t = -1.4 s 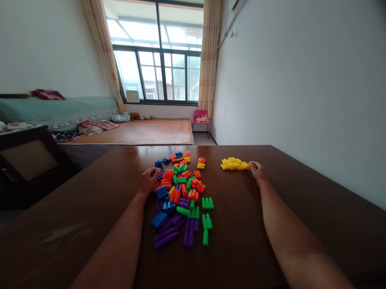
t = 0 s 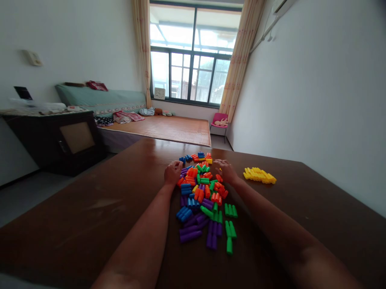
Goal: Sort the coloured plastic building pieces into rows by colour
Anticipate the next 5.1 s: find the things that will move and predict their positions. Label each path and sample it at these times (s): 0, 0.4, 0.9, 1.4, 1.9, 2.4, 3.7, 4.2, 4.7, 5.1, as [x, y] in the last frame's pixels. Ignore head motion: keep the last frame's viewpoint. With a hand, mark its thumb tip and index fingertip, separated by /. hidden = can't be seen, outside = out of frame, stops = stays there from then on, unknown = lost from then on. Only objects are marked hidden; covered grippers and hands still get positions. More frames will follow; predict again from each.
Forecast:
yellow plastic building piece: [209, 161] [210, 164] [256, 173] [242, 182] [260, 171] hidden hidden hidden hidden hidden
yellow plastic building piece: [223, 170] [223, 170] [223, 170] [223, 170] [223, 170] [223, 170] [240, 161] [241, 169] stops
right hand: [217, 170]/[213, 163] [211, 166]/[210, 161] [256, 169]/[252, 171] [245, 179]/[247, 181] [256, 175]/[255, 167] unknown

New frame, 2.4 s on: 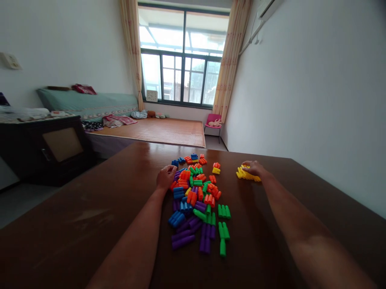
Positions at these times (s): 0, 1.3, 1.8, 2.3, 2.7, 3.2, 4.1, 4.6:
yellow plastic building piece: [216, 171] [232, 161] [234, 169] stops
yellow plastic building piece: [195, 161] [195, 161] [195, 161] [195, 161] [193, 162] [193, 160] [214, 168] [229, 183]

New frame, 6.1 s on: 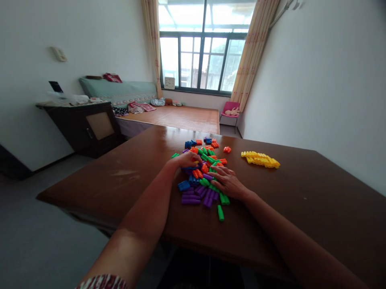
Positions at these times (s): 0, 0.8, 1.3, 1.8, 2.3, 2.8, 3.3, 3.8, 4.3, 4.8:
yellow plastic building piece: [197, 165] [219, 188] [256, 239] [275, 239] [250, 171] [267, 157] hidden hidden hidden hidden
left hand: [197, 166]/[202, 164] [214, 163]/[216, 159] [212, 162]/[215, 162] [211, 162]/[215, 162] [210, 163]/[213, 164] [210, 162]/[213, 163] [210, 153]/[214, 154] [247, 165]/[244, 151] [258, 164]/[255, 149] [257, 158]/[254, 147]
right hand: [213, 183]/[208, 175] [218, 173]/[215, 166] [231, 221]/[226, 208] [274, 241]/[266, 220] [248, 176]/[245, 175] [265, 158]/[261, 148] [277, 160]/[280, 159] [263, 166]/[271, 155] [260, 164]/[261, 152] [258, 159]/[258, 150]

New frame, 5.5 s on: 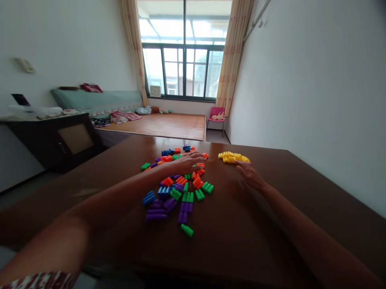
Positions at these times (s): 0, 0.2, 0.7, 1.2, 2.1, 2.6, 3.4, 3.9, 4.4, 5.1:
orange plastic building piece: hidden hidden hidden hidden [190, 166] [215, 171] [216, 166] [222, 169] stops
orange plastic building piece: [206, 157] [206, 157] [206, 157] [206, 157] [206, 157] [206, 157] [206, 157] [204, 159] [237, 168] [228, 167]
left hand: [203, 168]/[209, 161] [186, 238]/[201, 223] [173, 180]/[179, 176] unknown
right hand: [239, 167]/[234, 161] [210, 193]/[207, 180] [194, 167]/[192, 161] [193, 167]/[192, 164] [194, 174]/[197, 166] [216, 172]/[214, 165] [219, 164]/[218, 156] [207, 162]/[204, 159] [235, 166]/[241, 167] [228, 170]/[231, 162]

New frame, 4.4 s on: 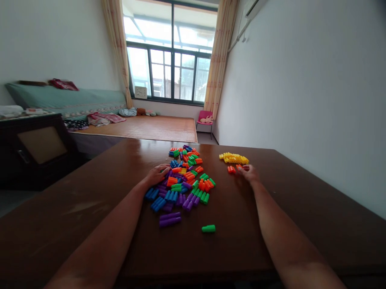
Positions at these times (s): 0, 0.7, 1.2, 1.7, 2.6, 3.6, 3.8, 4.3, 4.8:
orange plastic building piece: [239, 168] [231, 167] stops
orange plastic building piece: [208, 185] [208, 185] [208, 185] [207, 185] [238, 169] stops
orange plastic building piece: hidden hidden hidden hidden hidden [178, 190] [188, 172] [220, 160] [233, 166]
left hand: [171, 169]/[173, 170] [172, 169]/[173, 170] [171, 169]/[172, 170] [171, 169]/[173, 171] [201, 191]/[207, 189] [178, 192]/[179, 189] [185, 172]/[184, 172] [194, 161]/[194, 161] [190, 172]/[189, 168]
right hand: [238, 165]/[242, 166] [232, 169]/[233, 162] [230, 168]/[228, 160] [209, 190]/[205, 182] [237, 162]/[236, 164] [185, 187]/[179, 181] [195, 166]/[190, 160] [218, 165]/[218, 156] unknown

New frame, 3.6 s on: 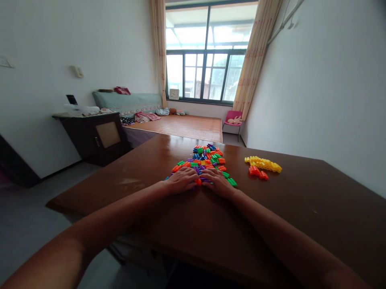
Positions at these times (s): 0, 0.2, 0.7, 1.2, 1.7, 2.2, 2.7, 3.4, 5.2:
orange plastic building piece: [198, 181] [209, 167] [244, 161] [260, 170] [272, 176] stops
left hand: [198, 184]/[200, 183] [206, 168]/[206, 168] [216, 159]/[217, 159] [211, 169]/[211, 166] [206, 167]/[211, 165] [205, 172]/[209, 168] [192, 162]/[191, 161] [226, 167]/[222, 164] unknown
right hand: [205, 182]/[200, 175] [217, 164]/[212, 157] [242, 166]/[242, 157] unknown

